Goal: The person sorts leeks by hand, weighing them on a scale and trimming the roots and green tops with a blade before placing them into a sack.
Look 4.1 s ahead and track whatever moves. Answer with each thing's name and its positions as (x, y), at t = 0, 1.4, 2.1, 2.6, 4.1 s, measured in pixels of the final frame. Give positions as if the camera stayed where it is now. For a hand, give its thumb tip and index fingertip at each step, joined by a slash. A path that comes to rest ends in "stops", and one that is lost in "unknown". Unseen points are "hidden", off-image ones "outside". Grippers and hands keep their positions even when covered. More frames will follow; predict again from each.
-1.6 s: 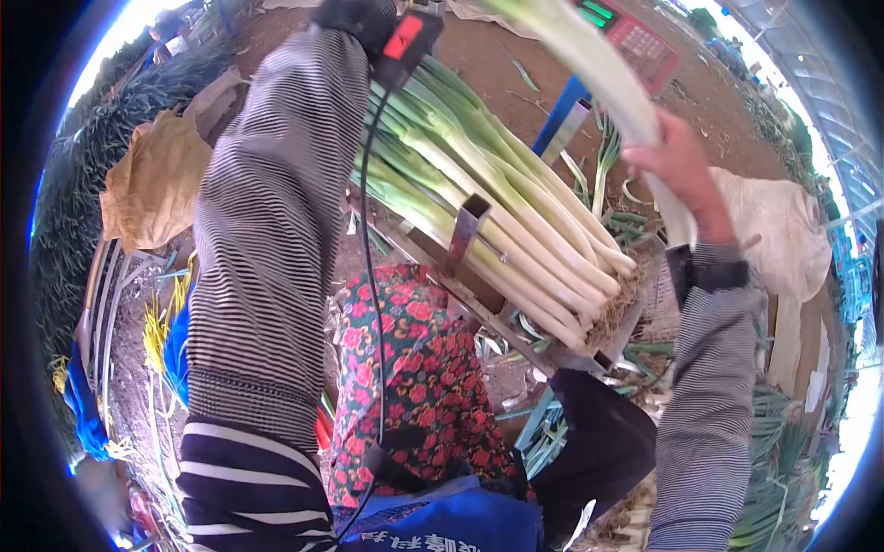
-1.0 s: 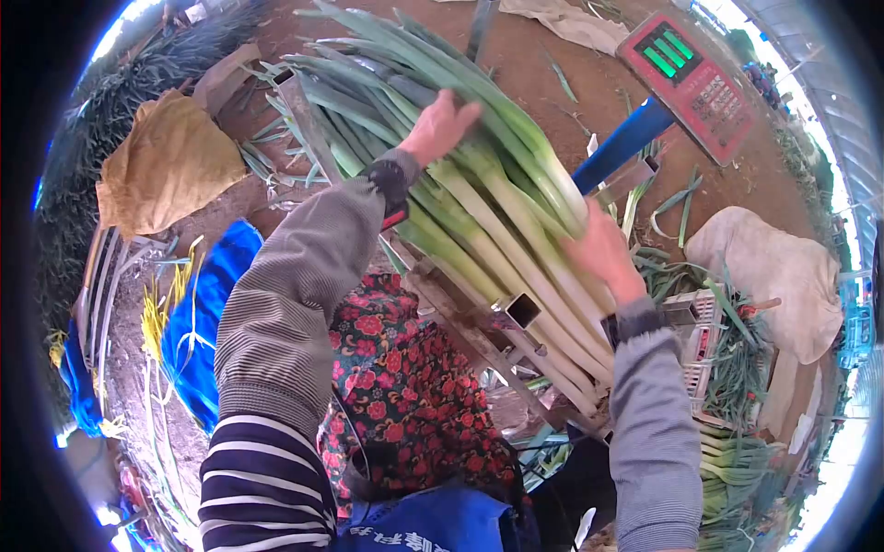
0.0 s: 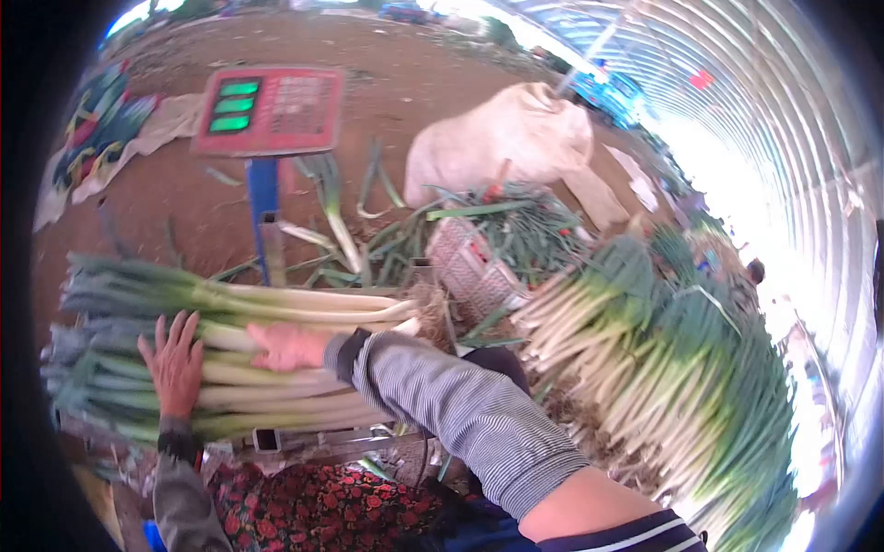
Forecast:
left hand: (193, 347)/(190, 318) (216, 364)/(215, 322) (207, 349)/(206, 317) stops

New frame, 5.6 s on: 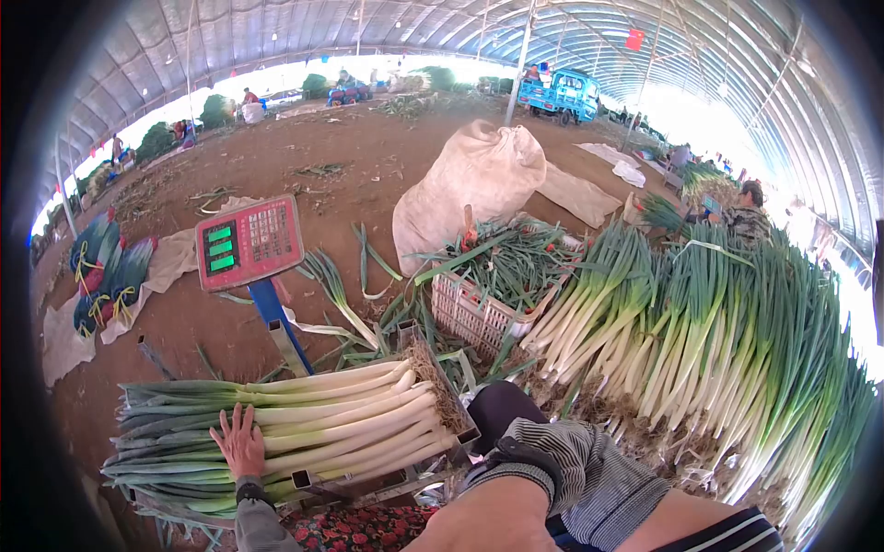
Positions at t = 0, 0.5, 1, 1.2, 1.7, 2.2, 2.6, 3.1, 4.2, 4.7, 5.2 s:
bunch of three leeks: hidden hidden hidden hidden hidden hidden hidden hidden (636, 287) (593, 300) (603, 303)
left hand: (253, 431)/(246, 408) (254, 433)/(248, 410) (254, 432)/(247, 409) (254, 432)/(248, 409) (255, 432)/(249, 409) (254, 433)/(248, 409) (254, 432)/(247, 408) (254, 433)/(248, 407) (580, 314)/(575, 303) (568, 307)/(568, 304) (558, 311)/(558, 309)
right hand: outside outside outside outside outside outside/(353, 551) outside/(359, 544) (540, 492)/(456, 418) (663, 262)/(652, 240) (558, 329)/(591, 324) (583, 329)/(597, 324)

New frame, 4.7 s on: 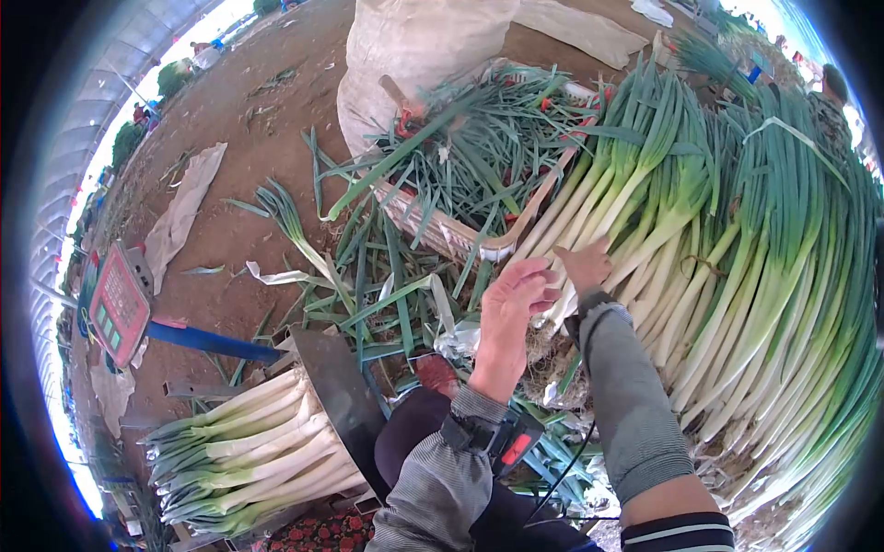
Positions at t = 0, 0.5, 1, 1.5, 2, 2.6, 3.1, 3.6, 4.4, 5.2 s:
bunch of three leeks: (617, 196) (634, 208) (654, 292) (629, 336) (608, 332) (599, 349) (599, 399) hidden (204, 476) (188, 508)
left hand: (540, 282)/(546, 264) (520, 289)/(527, 272) (627, 427)/(629, 407) (581, 477)/(592, 462) (580, 475)/(578, 457) (547, 478)/(551, 453) (568, 530)/(551, 494) outside (206, 512)/(204, 507) (164, 528)/(159, 512)
right hand: (559, 250)/(614, 239) (598, 259)/(623, 245) (642, 351)/(629, 340) (623, 347)/(605, 340) (613, 374)/(603, 356) (591, 405)/(573, 393) (630, 397)/(600, 349) unknown

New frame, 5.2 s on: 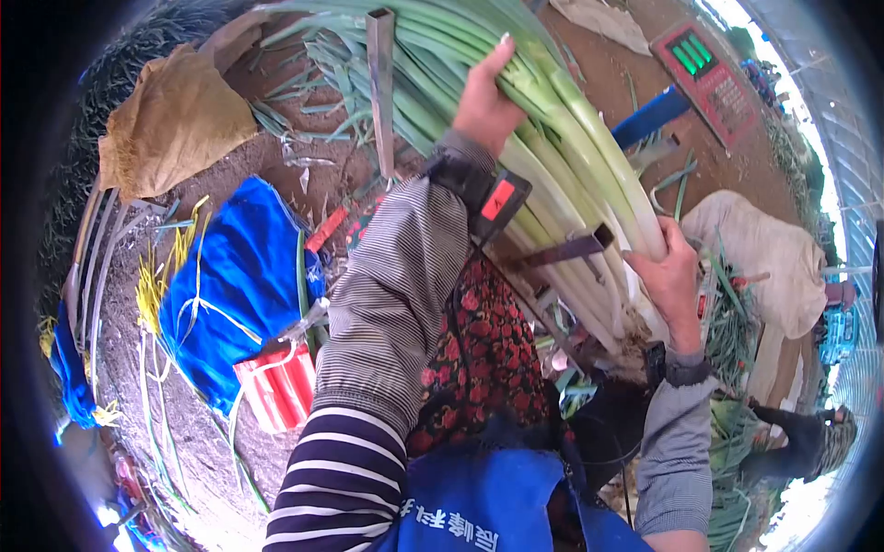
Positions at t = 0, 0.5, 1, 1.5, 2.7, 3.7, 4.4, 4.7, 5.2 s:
bunch of three leeks: (559, 117) (533, 153) (569, 158) (528, 174) (540, 192) (517, 175) (514, 160) (542, 180) (566, 168)
left hand: (505, 39)/(530, 41) (471, 111)/(474, 115) (465, 114)/(459, 127) (439, 103)/(440, 109) (461, 153)/(451, 156) (470, 93)/(469, 92) (443, 87)/(428, 60) (539, 173)/(552, 146) (541, 185)/(550, 159)
right hand: (633, 253)/(647, 226) (594, 268)/(600, 248) (628, 248)/(628, 230) (596, 288)/(601, 271) (630, 348)/(634, 342) (608, 311)/(618, 300) (603, 312)/(616, 305) (599, 315)/(606, 317) (625, 221)/(635, 219)

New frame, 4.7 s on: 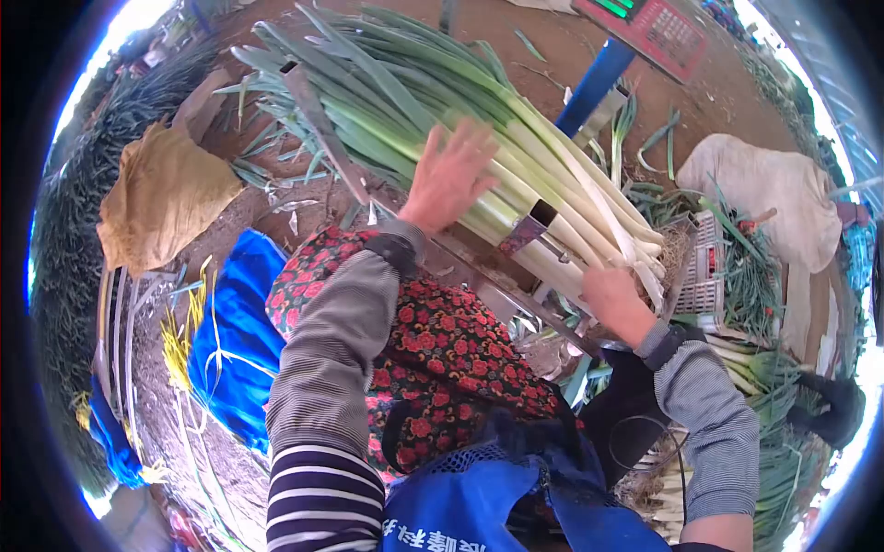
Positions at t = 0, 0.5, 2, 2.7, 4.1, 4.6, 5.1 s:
bunch of three leeks: (483, 172) (509, 154) hidden hidden hidden hidden hidden
bunch of four leeks: hidden hidden (750, 376) (748, 372) (761, 393) (756, 422) (746, 431)
left hand: (477, 167)/(482, 137) (487, 178)/(490, 149) (536, 162)/(535, 154) (540, 163)/(528, 151) (541, 50)/(537, 37) (718, 412)/(712, 421) (707, 446)/(697, 454)
right hand: (586, 294)/(593, 296) (593, 191)/(604, 186) (709, 379)/(701, 378) (707, 366)/(704, 378) (731, 411)/(724, 402) (727, 447)/(720, 434) (711, 465)/(703, 454)

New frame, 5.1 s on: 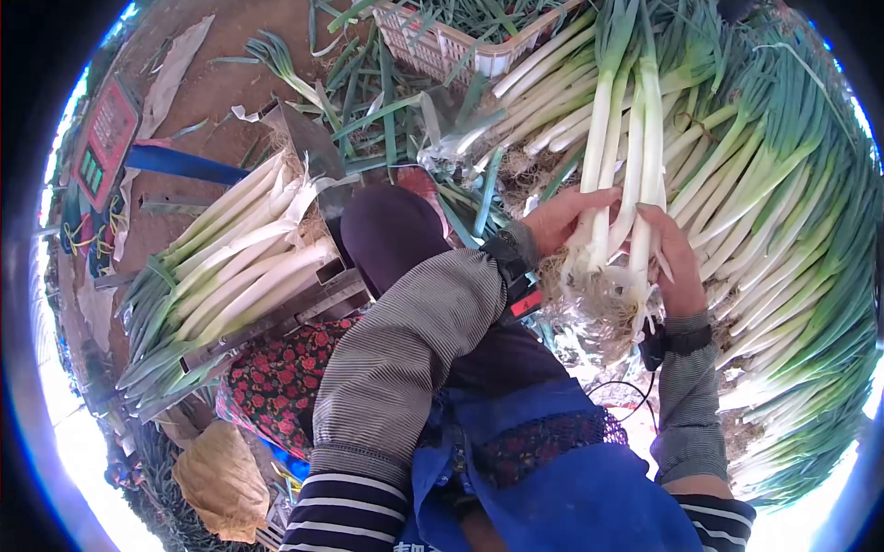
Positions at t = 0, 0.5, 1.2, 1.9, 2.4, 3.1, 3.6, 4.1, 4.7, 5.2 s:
bunch of four leeks: (624, 124) (620, 132) (624, 151) (617, 171) (629, 168) (514, 320) (514, 292) (514, 327) (511, 281) (254, 357)
left hand: (613, 191)/(626, 203) (625, 183)/(644, 194) (636, 221)/(643, 210) (634, 238)/(628, 205) (603, 256)/(608, 231) (396, 391)/(444, 354) (406, 388)/(457, 355) (424, 416)/(450, 350) (422, 425)/(446, 357) (361, 428)/(313, 405)
right hand: (653, 204)/(630, 198) (654, 244)/(644, 220) (588, 350)/(585, 331) (600, 413)/(605, 421) (618, 360)/(633, 360) (602, 229)/(563, 217) (581, 186)/(581, 178) (746, 221)/(744, 218) (580, 245)/(550, 223) (392, 168)/(338, 93)

